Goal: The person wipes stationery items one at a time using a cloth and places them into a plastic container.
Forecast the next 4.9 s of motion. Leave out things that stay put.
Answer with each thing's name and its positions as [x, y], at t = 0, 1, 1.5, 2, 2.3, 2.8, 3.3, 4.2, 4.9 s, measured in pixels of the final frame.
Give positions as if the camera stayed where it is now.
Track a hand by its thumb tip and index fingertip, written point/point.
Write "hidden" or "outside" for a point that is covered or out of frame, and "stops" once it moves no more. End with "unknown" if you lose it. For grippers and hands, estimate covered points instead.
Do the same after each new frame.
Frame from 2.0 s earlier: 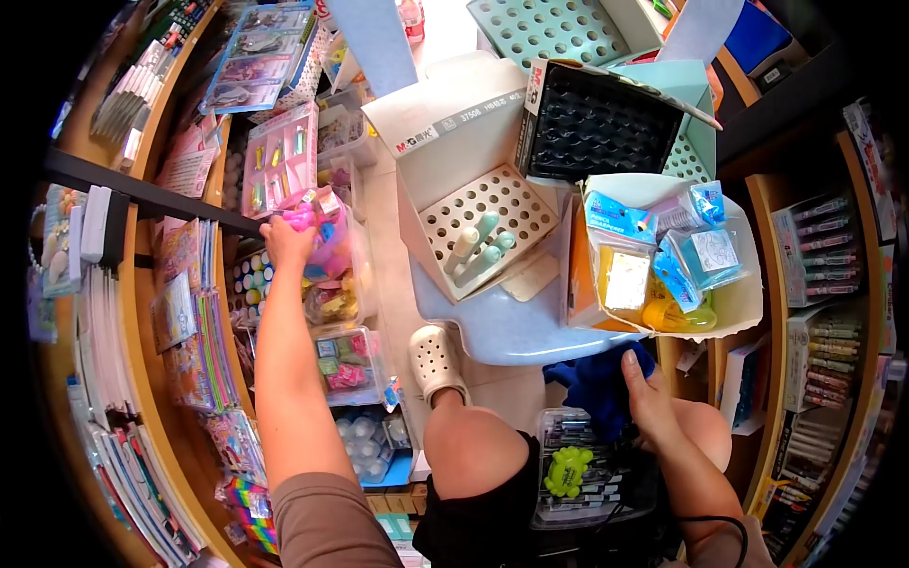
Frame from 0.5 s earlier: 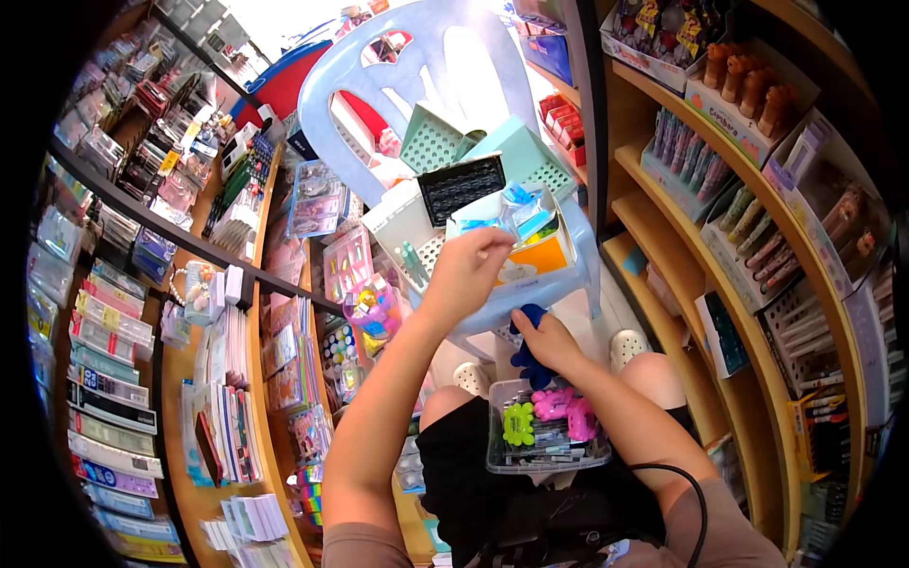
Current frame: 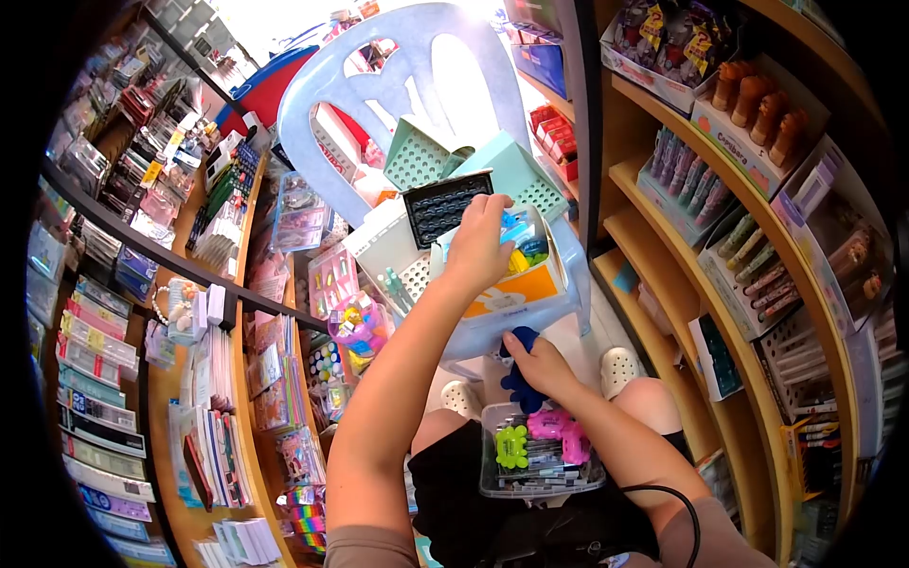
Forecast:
blue cloth: [521, 372] [521, 376] [525, 373] [519, 373] [529, 358] [566, 361] [559, 356] [554, 364] [558, 356]
yellow-capped pencil sharpener: hidden hidden hidden hidden [536, 261] [509, 235] [516, 370] [525, 357] [517, 353]
light blue item in clear packet with blue header: [518, 227] hidden hidden hidden hidden hidden [519, 256] stops
left hand: [511, 241]/[509, 213] [536, 265]/[531, 267] [511, 255]/[507, 247] [523, 280]/[508, 267] [531, 282]/[516, 273] [499, 256]/[501, 258] [524, 383]/[513, 379] [529, 390]/[509, 345] [521, 377]/[502, 351]
right hand: [506, 336]/[506, 354] [504, 342]/[505, 359] [511, 341]/[513, 359] [505, 346]/[509, 362] [522, 335]/[529, 340] [535, 367]/[514, 349] [509, 347]/[505, 342] [516, 358]/[519, 340] [526, 374]/[525, 328]

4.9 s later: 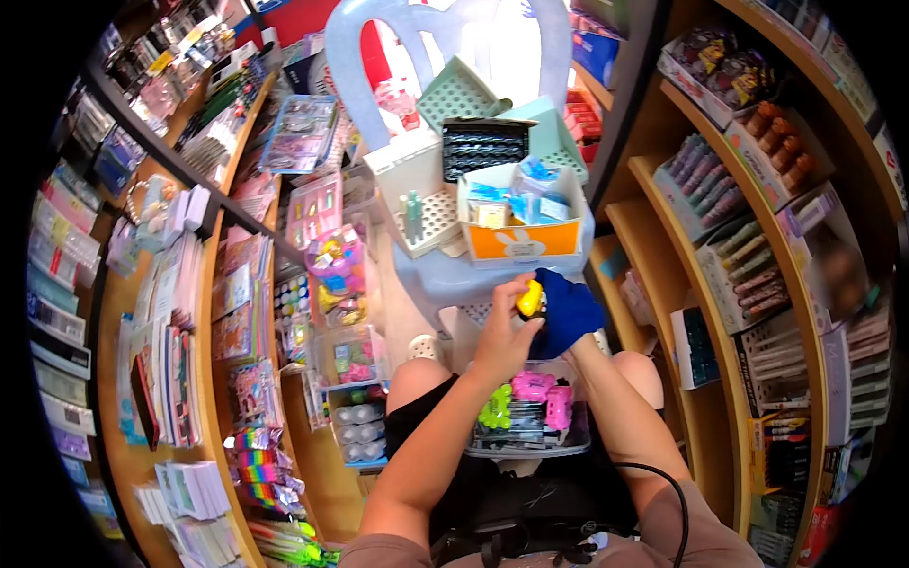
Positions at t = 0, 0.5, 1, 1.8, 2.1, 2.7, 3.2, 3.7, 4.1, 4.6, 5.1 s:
blue cloth: [567, 311] [569, 312] [566, 318] [557, 318] [561, 315] [568, 321] [569, 314] [554, 316] [570, 312] [569, 313] [550, 322]
yellow-capped pencil sharpener: [533, 300] [528, 291] [538, 299] [521, 292] [529, 297] [543, 304] [535, 297] [520, 278] [533, 309] [530, 304] [516, 322]
left hand: [538, 322]/[527, 291] [531, 312]/[512, 278] [545, 323]/[532, 287] [527, 314]/[514, 273] [540, 319]/[546, 281] [544, 320]/[542, 284] [539, 321]/[526, 283] [520, 298]/[512, 272] [542, 327]/[538, 286] [527, 319]/[526, 289] [524, 329]/[517, 292]
right hand: [532, 324]/[538, 278] [538, 324]/[537, 280] [536, 318]/[539, 285] [521, 306]/[522, 285] [530, 305]/[530, 289] [528, 315]/[527, 285] [530, 321]/[549, 284] [520, 315]/[519, 291] [545, 314]/[551, 285] [538, 317]/[546, 291] [544, 299]/[550, 287]

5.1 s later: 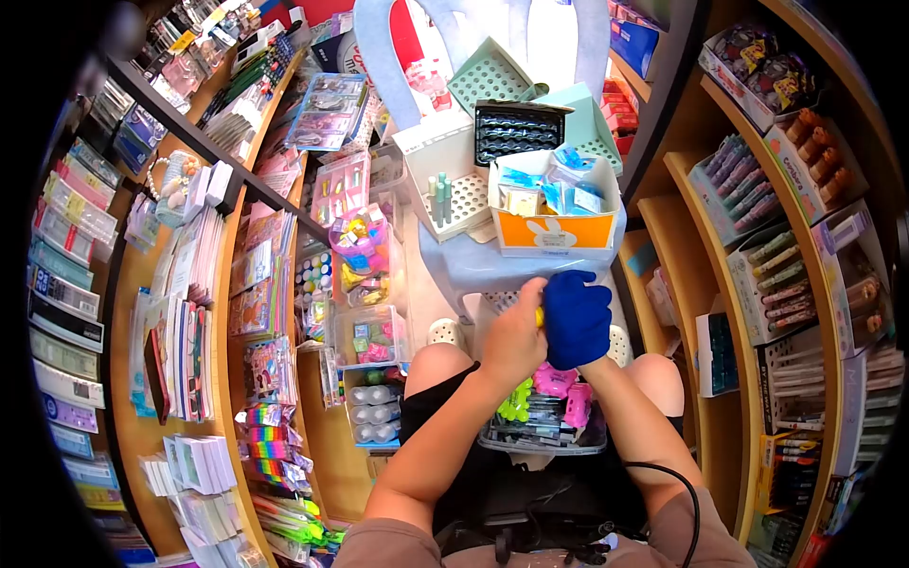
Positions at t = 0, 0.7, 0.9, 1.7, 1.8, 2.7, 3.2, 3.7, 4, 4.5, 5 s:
blue cloth: [577, 318] [561, 309] [567, 307] [566, 316] [569, 314] [561, 310] [568, 303] [610, 284] [593, 297] [590, 301] [608, 302]
yellow-capped pencil sharpener: [541, 315] [351, 258] [344, 239] [362, 226] stops
blue-capped pencil sharpener: hidden hidden hidden hidden hidden hidden [594, 173] [581, 260] [566, 285] [562, 283] [589, 294]
left hand: [550, 323]/[545, 285] [357, 258]/[342, 255] [352, 237]/[337, 245] [558, 188]/[567, 179] [578, 180]/[587, 174] [591, 192]/[588, 181] [589, 178]/[572, 173] [565, 268]/[558, 263] [563, 303]/[556, 296] [551, 292]/[547, 284] [583, 309]/[585, 272]
right hand: [572, 293]/[579, 281] [536, 310]/[545, 299] [535, 301]/[554, 299] [542, 321]/[543, 303] [546, 319]/[546, 300] [543, 301]/[539, 293] [550, 299]/[547, 282] [561, 268]/[566, 248] [550, 293]/[559, 277] [554, 281]/[552, 265] [592, 256]/[587, 265]

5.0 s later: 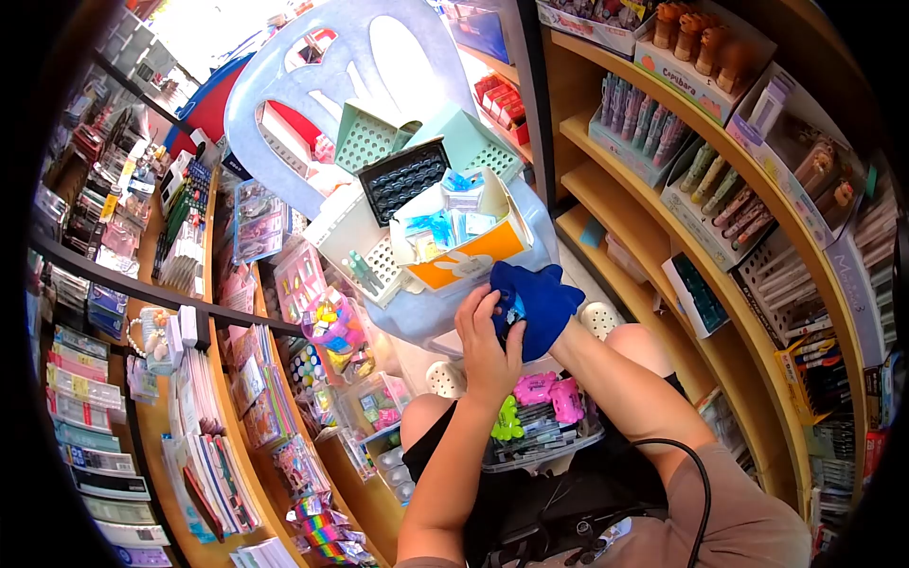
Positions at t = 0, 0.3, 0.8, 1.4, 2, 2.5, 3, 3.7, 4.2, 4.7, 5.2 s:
blue cloth: [537, 307] [529, 317] [527, 324] [532, 314] [528, 317] [516, 331] [516, 334] [507, 339] [508, 336] [503, 335] [505, 306]
blue-capped pencil sharpener: [513, 308] [501, 310] [489, 320] [488, 314] [480, 324] [345, 347] [316, 331] hidden hidden hidden hidden
yellow translucent pencil sharpener: hidden hidden hidden hidden hidden hidden hidden hidden [455, 225] [464, 228] [436, 233]
light blue item in clear packet with blue header: [473, 224] [473, 224] [473, 224] [473, 224] [473, 224] [473, 224] [473, 224] [473, 224] [467, 186] [475, 195] [475, 195]
left hand: [514, 324]/[495, 293] [513, 323]/[489, 290] [498, 329]/[485, 302] [490, 319]/[483, 310] [477, 334]/[473, 315] [336, 348]/[341, 341] [307, 332]/[310, 341] [348, 253]/[346, 227] [444, 176]/[437, 169] [466, 239]/[477, 223] [433, 252]/[433, 229]
right hand: [503, 271]/[501, 281] [489, 315]/[488, 292] [484, 333]/[489, 298] [492, 316]/[499, 298] [497, 309]/[496, 303] [496, 347]/[489, 326] [490, 337]/[488, 326] [483, 326]/[481, 317] [482, 327]/[485, 319] [476, 323]/[483, 312] [472, 316]/[473, 289]

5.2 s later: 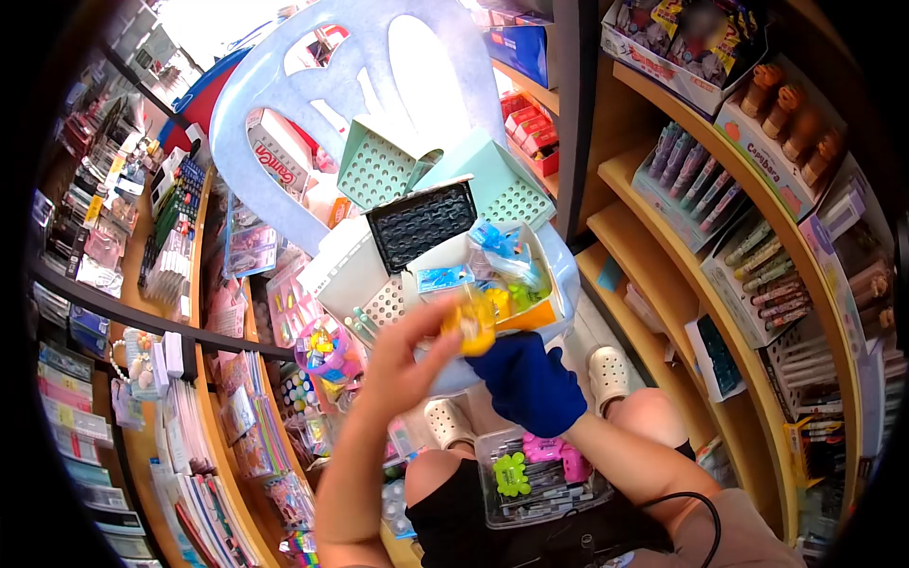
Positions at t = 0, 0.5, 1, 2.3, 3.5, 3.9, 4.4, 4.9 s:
blue cloth: [530, 381] [543, 390] [549, 391] [555, 386] [521, 401] [509, 410] [530, 408] [513, 405]
yellow translucent pencil sharpener: [470, 325] [514, 401] [528, 412] [512, 403] [467, 414] [472, 413] [354, 395] [306, 359]
left hand: [462, 340]/[461, 307] [523, 409]/[490, 364] [529, 419]/[486, 373] [530, 417]/[494, 373] [491, 444]/[467, 393] [497, 424]/[470, 392] [364, 393]/[350, 379] [307, 349]/[310, 365]
right hand: [493, 388]/[495, 359] [501, 401]/[497, 367] [516, 375]/[519, 377] [511, 393]/[508, 357] [489, 407]/[490, 375] [479, 414]/[475, 391] [508, 405]/[501, 397] [499, 405]/[482, 381]

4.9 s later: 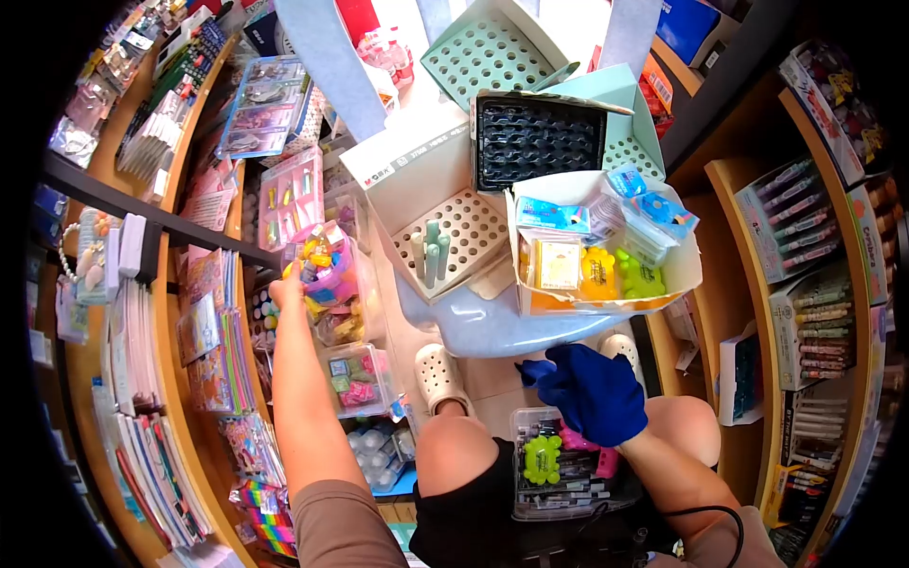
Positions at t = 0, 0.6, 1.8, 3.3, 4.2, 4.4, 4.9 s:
blue cloth: [591, 393] [593, 398] [629, 406] [620, 397] [662, 422] [636, 421] [636, 415]
yellow translucent pencil sharpener: [295, 271] [314, 254] stops
yellow item in clear packet with blue header: [555, 251] [555, 251] [574, 267] [560, 384] [602, 390] [581, 374] [587, 382]
orange and white cardboard display box: [602, 248] [602, 248] [599, 284] [590, 259] stops
left hand: [299, 259]/[298, 279] [291, 245]/[283, 243] [584, 343]/[612, 286] [552, 415]/[541, 379] [605, 431]/[582, 396] [601, 423]/[573, 383] [610, 414]/[598, 380]
right hand: [570, 389]/[562, 357] [567, 395]/[559, 361] [595, 393]/[603, 386] [583, 400]/[596, 359] [613, 433]/[620, 413] [607, 415]/[616, 400] [606, 409]/[611, 389]

